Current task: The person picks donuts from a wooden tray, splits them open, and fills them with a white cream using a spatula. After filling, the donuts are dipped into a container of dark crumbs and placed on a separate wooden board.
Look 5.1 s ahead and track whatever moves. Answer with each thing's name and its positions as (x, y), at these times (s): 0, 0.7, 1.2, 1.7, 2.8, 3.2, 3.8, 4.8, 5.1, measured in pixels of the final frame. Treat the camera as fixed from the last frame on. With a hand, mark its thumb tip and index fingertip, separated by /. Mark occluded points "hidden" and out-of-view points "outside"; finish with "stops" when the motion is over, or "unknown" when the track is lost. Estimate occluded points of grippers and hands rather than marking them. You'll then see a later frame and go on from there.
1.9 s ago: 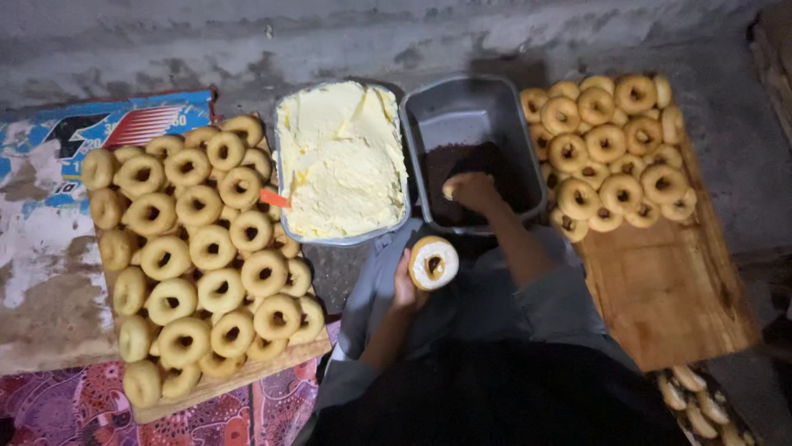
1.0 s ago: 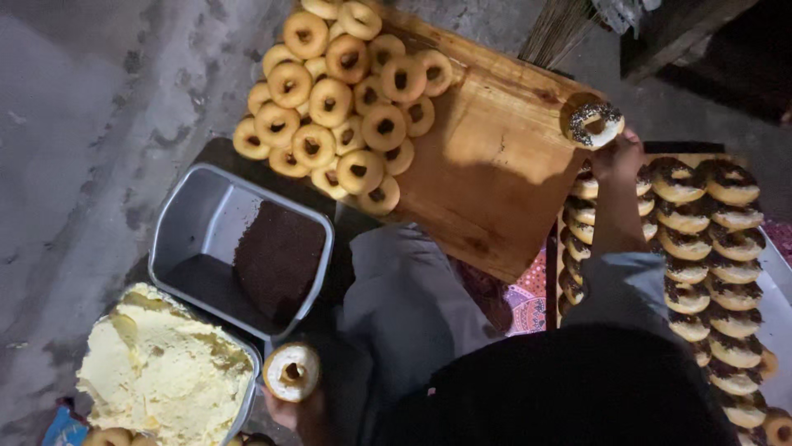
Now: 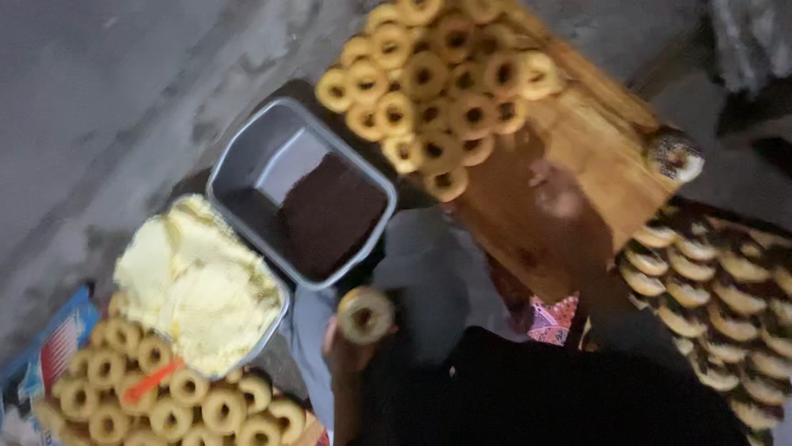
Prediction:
ring donut: (365, 316) (316, 210) (398, 200) (649, 135) (657, 133) stops
ring donut: (504, 74) (504, 74) (504, 74) (504, 74) (500, 72) (453, 138) (290, 378) (220, 355) (229, 318)
ring donut: (471, 116) (471, 116) (471, 116) (471, 116) (471, 116) (434, 153) (293, 370) (276, 359) (275, 360)
left hand: (334, 319)/(352, 309) (349, 286)/(366, 263) (311, 306)/(326, 283) (272, 326)/(295, 301) (273, 336)/(295, 305) (277, 323)/(305, 289) (319, 356)/(325, 325) (286, 362)/(285, 332) (277, 361)/(279, 332)
right hand: (541, 181)/(539, 169) (345, 190)/(342, 182) (443, 179)/(433, 179) (673, 145)/(680, 142) (496, 74)/(530, 39) (469, 178)/(468, 152) (340, 374)/(312, 351) (293, 327)/(262, 325) (281, 303)/(257, 300)

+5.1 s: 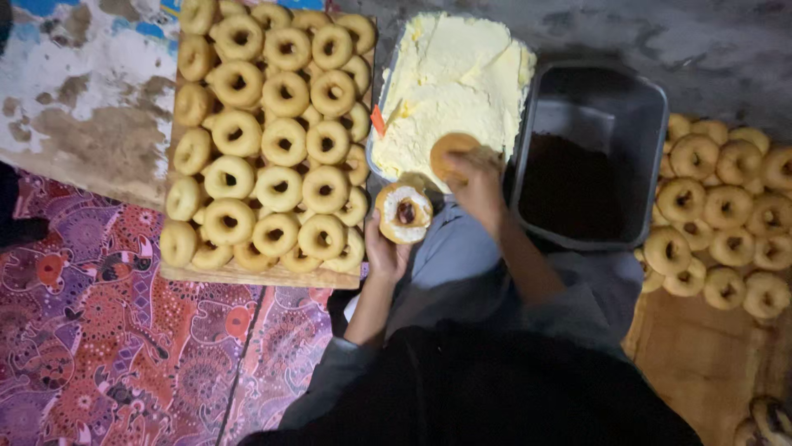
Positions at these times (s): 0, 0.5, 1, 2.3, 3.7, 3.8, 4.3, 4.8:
ring donut: (455, 157) (436, 215) (447, 250) (549, 252) (544, 194) (564, 176) (564, 210) (745, 386)
ring donut: (403, 213) (402, 219) (426, 234) (456, 256) (449, 238) (465, 249) (460, 244) (443, 226)
left hand: (372, 208)/(395, 193) (373, 207)/(403, 195) (398, 218)/(431, 211) (411, 239)/(443, 229) (409, 234)/(433, 225) (427, 241)/(450, 234) (420, 237)/(444, 230) (400, 205)/(423, 198)
right hand: (440, 185)/(437, 162) (444, 236)/(424, 211) (460, 266)/(444, 238) (500, 276)/(528, 261) (537, 198)/(538, 182) (542, 182)/(546, 168) (574, 221)/(564, 200) (719, 403)/(738, 405)

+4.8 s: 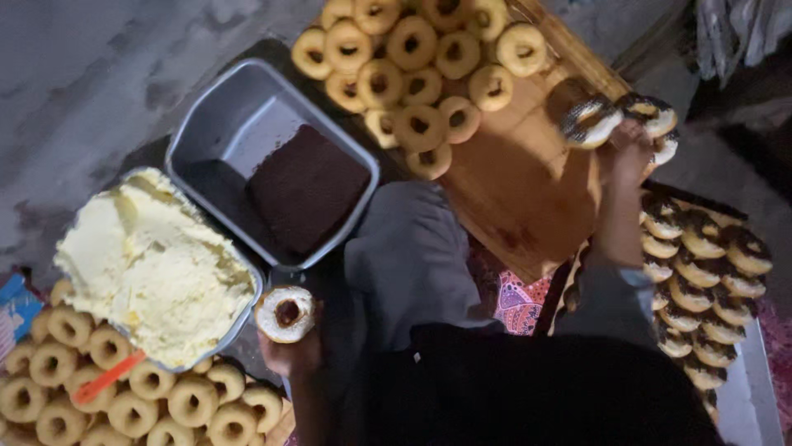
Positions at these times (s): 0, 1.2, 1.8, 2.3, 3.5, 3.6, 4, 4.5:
ring donut: (592, 123) (617, 100) stops
ring donut: (286, 313) (300, 184) (408, 170) (598, 66) stops
ring donut: (522, 50) (522, 50) (522, 50) (522, 50) (522, 50) (522, 50) (519, 49) (469, 121)
ring donut: (491, 88) (491, 88) (491, 88) (491, 88) (491, 88) (491, 88) (491, 88) (461, 131)
left hand: (255, 329)/(269, 295) (345, 268)/(358, 249) (319, 290)/(333, 264) (282, 302)/(303, 282) (273, 308)/(299, 290) (273, 310)/(300, 290) (276, 306)/(303, 289) (289, 294)/(314, 276)
right hand: (617, 127)/(627, 113) (328, 162)/(321, 147) (452, 136)/(437, 134) (629, 72)/(630, 66) (585, 108)/(627, 55) (587, 115)/(628, 55) (521, 52)/(544, 44) (468, 125)/(484, 104)

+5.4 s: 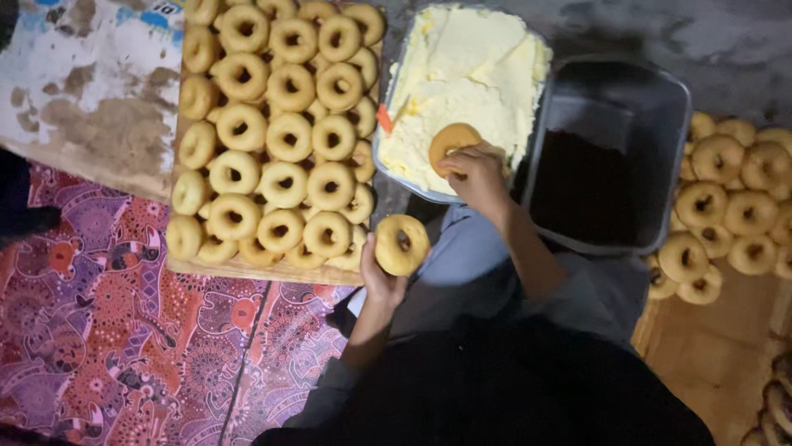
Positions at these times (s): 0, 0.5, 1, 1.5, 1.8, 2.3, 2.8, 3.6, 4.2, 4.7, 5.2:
ring donut: (455, 150) (411, 208) (452, 164) (437, 209) (454, 230) (486, 256) (500, 271) (538, 256) (529, 230) (559, 195) (685, 288)
ring donut: (401, 244) (402, 229) (408, 228) (412, 233) (418, 239) (428, 254) (484, 262) (460, 259) (464, 241) (472, 250) (438, 234)
left hand: (369, 235)/(391, 223) (382, 217)/(405, 203) (384, 220)/(406, 206) (380, 219)/(407, 207) (388, 223)/(414, 214) (396, 231)/(426, 227) (462, 266)/(461, 254) (421, 242)/(446, 232) (427, 230)/(449, 223) (434, 242)/(460, 238) (396, 221)/(414, 214)
right hand: (453, 178)/(445, 164) (430, 231)/(418, 217) (439, 198)/(428, 178) (435, 233)/(423, 205) (449, 253)/(438, 227) (473, 274)/(453, 251) (495, 267)/(493, 244) (479, 278)/(490, 252) (511, 252)/(510, 210) (548, 211)/(547, 193) (661, 313)/(665, 298)

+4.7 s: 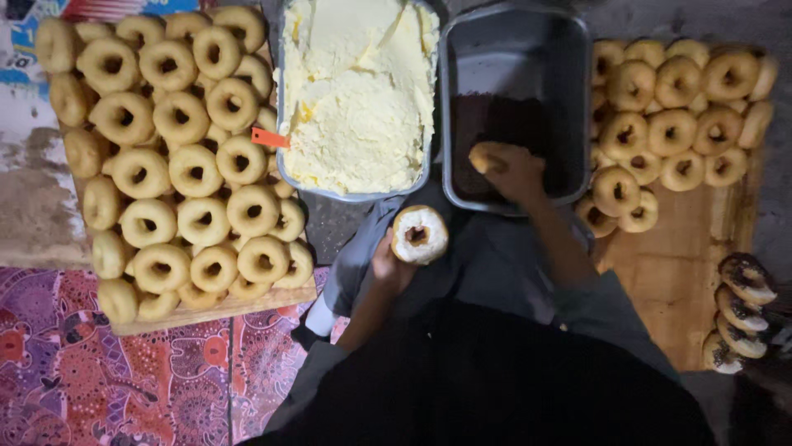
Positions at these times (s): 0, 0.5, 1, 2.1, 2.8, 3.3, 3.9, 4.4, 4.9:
ring donut: (490, 159) (619, 219) (723, 250) (745, 251) stops
ring donut: (418, 234) (358, 227) (358, 231) (497, 157) (571, 229) (456, 157) (625, 222) (706, 235) (705, 233)
left hand: (386, 231)/(412, 220) (340, 222)/(358, 209) (331, 220)/(356, 210) (402, 224)/(423, 208) (353, 201)/(380, 193) (363, 208)/(389, 198) (341, 203)/(372, 195) (320, 226)/(346, 215) (323, 220)/(351, 211)
right hand: (490, 171)/(487, 153) (617, 244)/(618, 228) (739, 270)/(749, 267) (482, 152)/(484, 144) (607, 231)/(595, 215) (449, 164)/(453, 153) (655, 238)/(658, 228) (740, 249)/(749, 253) (678, 266)/(748, 249)

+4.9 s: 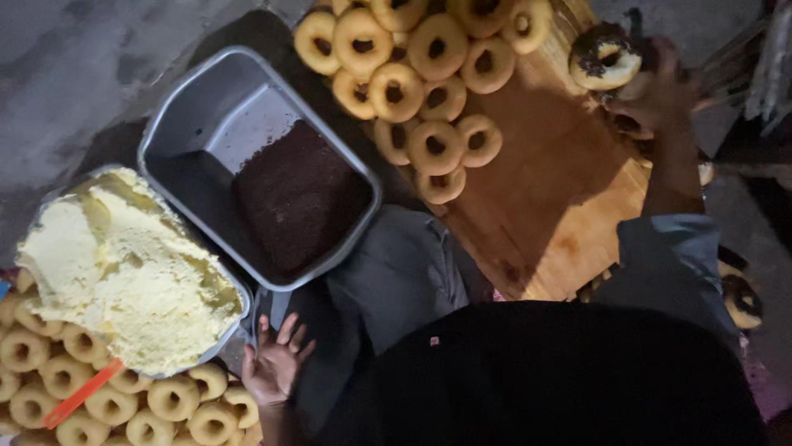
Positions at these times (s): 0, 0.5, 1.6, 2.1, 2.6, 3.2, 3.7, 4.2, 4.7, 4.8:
gray tub of dark crumbs: (260, 168) (260, 168) (290, 147) (284, 139) (291, 134) (307, 123) (287, 131) (275, 149) stops
left hand: (243, 348)/(264, 316) (252, 342)/(273, 312) (293, 266)/(308, 245) (291, 264)/(306, 243) (291, 267)/(306, 246) (292, 269)/(306, 247) (287, 271)/(302, 249) (292, 268)/(309, 246) (285, 286)/(280, 261) (279, 285)/(272, 262)
right hand: (602, 111)/(660, 38) (583, 90)/(648, 15) (396, 137)/(408, 135) (398, 111)/(408, 118) (400, 123)/(400, 117) (398, 140)/(410, 106) (373, 146)/(373, 115) (248, 254)/(222, 236) (179, 284)/(180, 273) (176, 276)/(178, 269)

